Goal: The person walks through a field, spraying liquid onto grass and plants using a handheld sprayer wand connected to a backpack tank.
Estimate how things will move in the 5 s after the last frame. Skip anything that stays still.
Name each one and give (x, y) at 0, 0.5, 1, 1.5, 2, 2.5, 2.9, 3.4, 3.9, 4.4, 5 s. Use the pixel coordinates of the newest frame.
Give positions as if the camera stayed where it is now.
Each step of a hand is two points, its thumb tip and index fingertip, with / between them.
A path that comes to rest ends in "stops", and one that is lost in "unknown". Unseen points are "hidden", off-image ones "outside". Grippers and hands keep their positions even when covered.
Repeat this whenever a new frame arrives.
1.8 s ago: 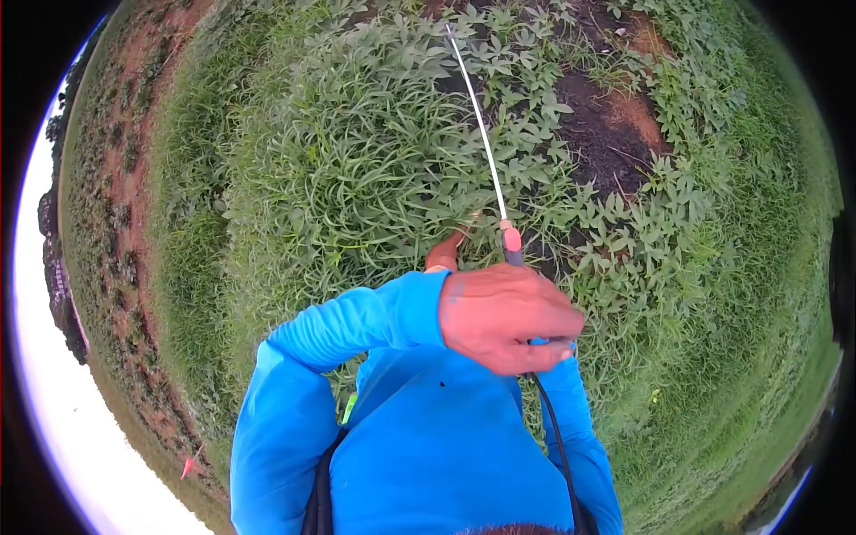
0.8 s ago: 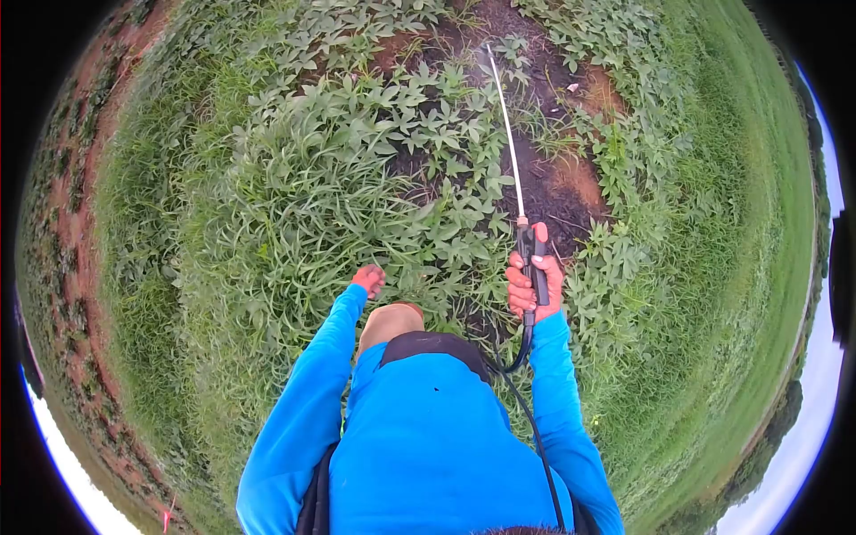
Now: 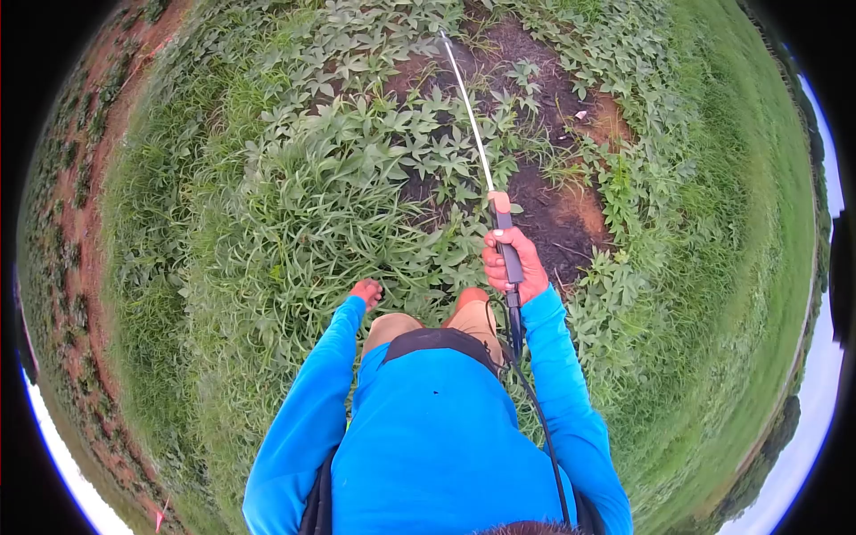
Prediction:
sprayer wand with metal lance and dark grip: (490, 185) (585, 172) (563, 54) (578, 33) (652, 73) (640, 13) outside outside outside outside outside
left hand: (377, 285)/(379, 288) (384, 263)/(386, 269) (405, 149)/(407, 155) (425, 105)/(424, 115) (444, 95)/(441, 104) (475, 51)/(473, 59) (472, 33)/(472, 39) (487, 16)/(485, 23) (479, 22)/(478, 28) (503, 11)/(502, 16) outside
right hand: (500, 235)/(496, 246) (573, 196)/(567, 209) (569, 85)/(564, 92) (586, 62)/(582, 70) (646, 84)/(642, 89) (643, 26)/(638, 27) outside outside outside outside outside

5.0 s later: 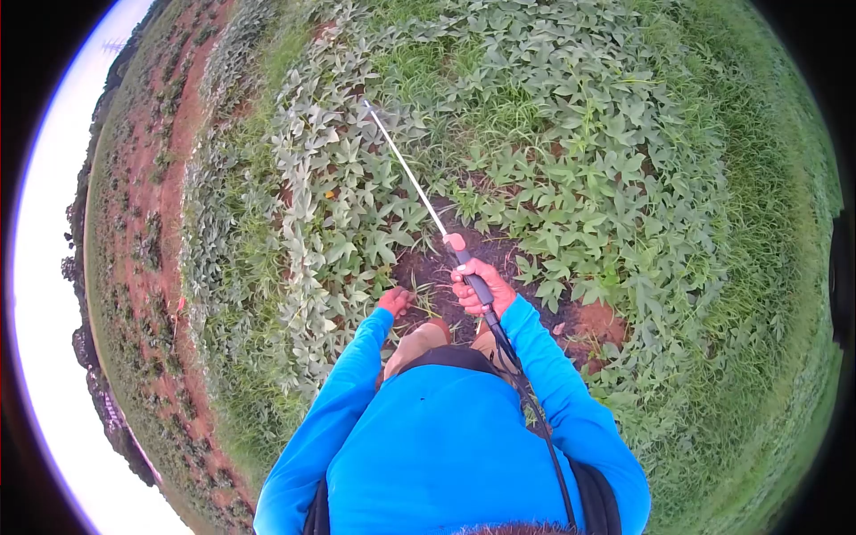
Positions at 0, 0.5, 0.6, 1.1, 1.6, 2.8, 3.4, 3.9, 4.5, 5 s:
sprayer wand with metal lance and dark grip: (440, 225) (454, 198) (473, 183) (414, 102) (368, 69) (374, 10) outside outside outside outside
left hand: (407, 293)/(410, 299) (405, 283)/(408, 292) (408, 268)/(410, 276) (390, 203)/(395, 210) (382, 227)/(386, 233) (370, 143)/(373, 148) (377, 81)/(380, 88) (375, 74)/(377, 82) (385, 43)/(387, 50) (374, 33)/(378, 38)
right hand: (464, 270)/(464, 280) (477, 249)/(485, 259) (493, 234)/(500, 245) (433, 127)/(434, 138) (379, 88)/(384, 97) (394, 15)/(392, 22) outside outside outside outside

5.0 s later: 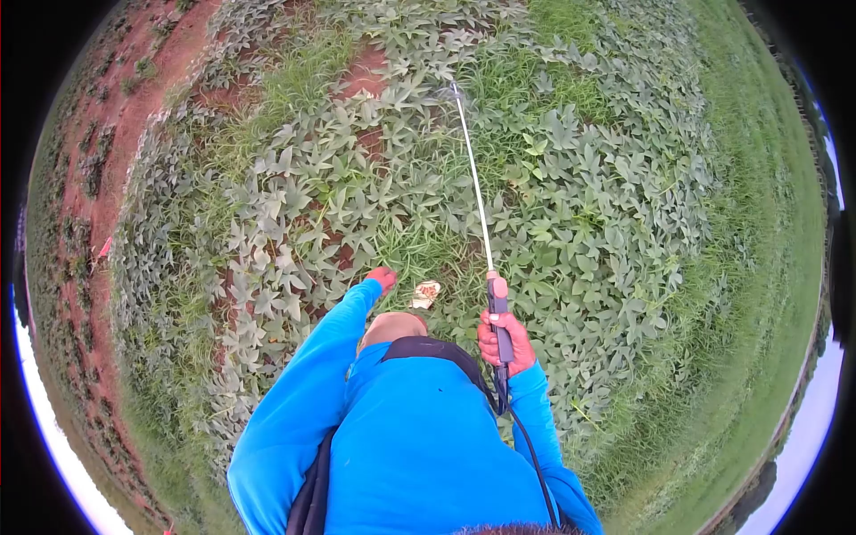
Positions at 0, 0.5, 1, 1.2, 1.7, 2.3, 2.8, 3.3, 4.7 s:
sprayer wand with metal lance and dark grip: (487, 246) (575, 275) (547, 176) (502, 136) (461, 110) (599, 141) (650, 157) (618, 108) (639, 57)
left hand: (396, 276)/(396, 281) (423, 267)/(420, 271) (422, 241)/(416, 250) (436, 215)/(431, 223) (442, 202)/(433, 209) (475, 180)/(471, 187) (486, 167)/(481, 174) (481, 143)/(476, 151) (537, 101)/(533, 106)
right hand: (494, 319)/(490, 323) (559, 321)/(554, 328) (551, 226)/(550, 236) (526, 187)/(527, 198) (511, 162)/(502, 169) (602, 181)/(596, 189) (638, 175)/(632, 183) (620, 141)/(613, 147) (638, 72)/(634, 78)

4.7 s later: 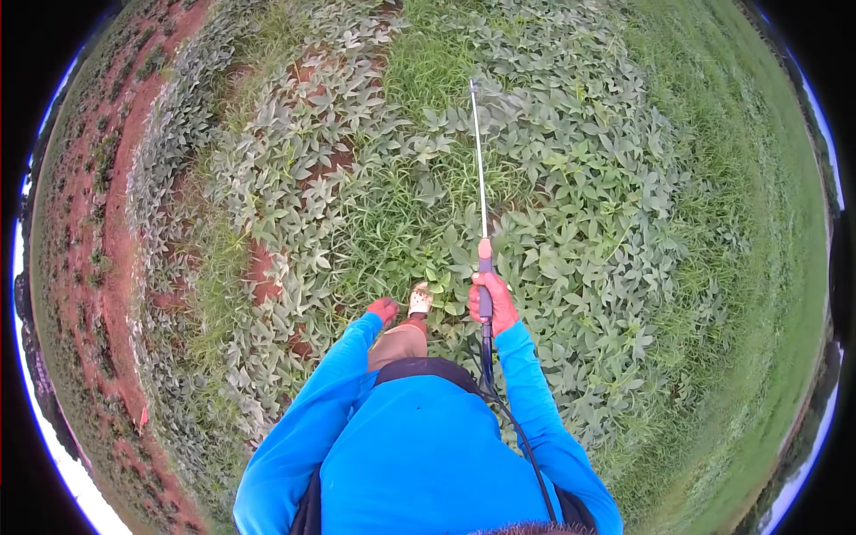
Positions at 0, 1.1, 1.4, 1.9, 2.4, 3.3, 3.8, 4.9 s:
sprayer wand with metal lance and dark grip: (484, 225) (479, 110) (477, 93) (438, 24) (493, 30) outside outside outside
left hand: (396, 306)/(397, 308) (371, 249)/(373, 255) (368, 242)/(370, 249) (383, 135)/(384, 144) (379, 121)/(379, 131) (402, 60)/(404, 67) (396, 51)/(397, 58) (387, 40)/(388, 47)
right hand: (479, 275)/(478, 282) (477, 129)/(476, 142) (468, 113)/(469, 125) (471, 50)/(468, 58) (498, 51)/(499, 57) outside outside outside

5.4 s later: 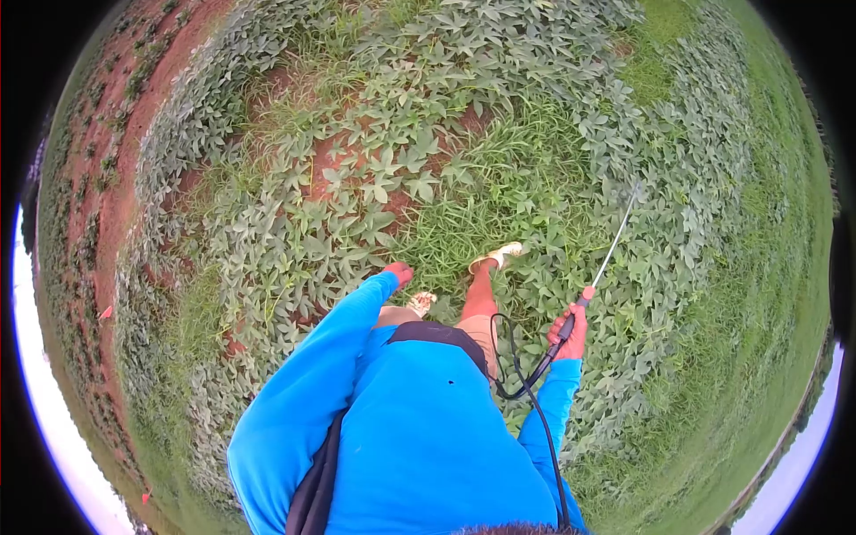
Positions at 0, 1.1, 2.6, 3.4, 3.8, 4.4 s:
sprayer wand with metal lance and dark grip: (595, 281) (506, 184) (702, 231) (676, 83) (705, 114) (711, 93)
left hand: (413, 273)/(410, 276) (504, 253)/(495, 255) (570, 165)/(565, 170) (571, 118)/(568, 123) (574, 104)/(570, 110) (584, 101)/(582, 106)
right hand: (575, 303)/(568, 312) (557, 230)/(551, 241) (692, 273)/(685, 275) (692, 120)/(689, 124) (716, 141)/(715, 147) (721, 115)/(716, 116)

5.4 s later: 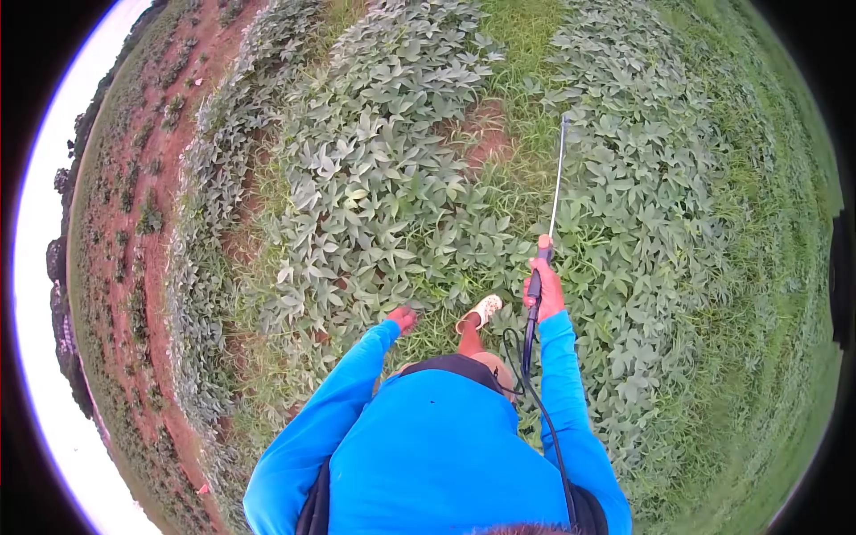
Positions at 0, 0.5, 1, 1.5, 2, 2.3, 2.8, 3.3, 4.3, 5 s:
sprayer wand with metal lance and dark grip: (551, 233) (530, 179) (576, 164) (577, 158) (554, 64) (542, 21) (569, 33) outside outside outside
left hand: (416, 315)/(415, 317) (416, 276)/(416, 283) (409, 260)/(407, 267) (440, 237)/(436, 243) (479, 166)/(477, 173) (483, 117)/(483, 125) (470, 129)/(471, 134) (479, 98)/(482, 103) (492, 30)/(489, 37) (492, 17)/(489, 25)
right hand: (535, 260)/(534, 270) (541, 216)/(535, 227) (565, 190)/(559, 201) (575, 189)/(567, 199) (569, 87)/(567, 96) (553, 39)/(552, 45) (573, 43)/(575, 52) (555, 6)/(553, 11) outside outside

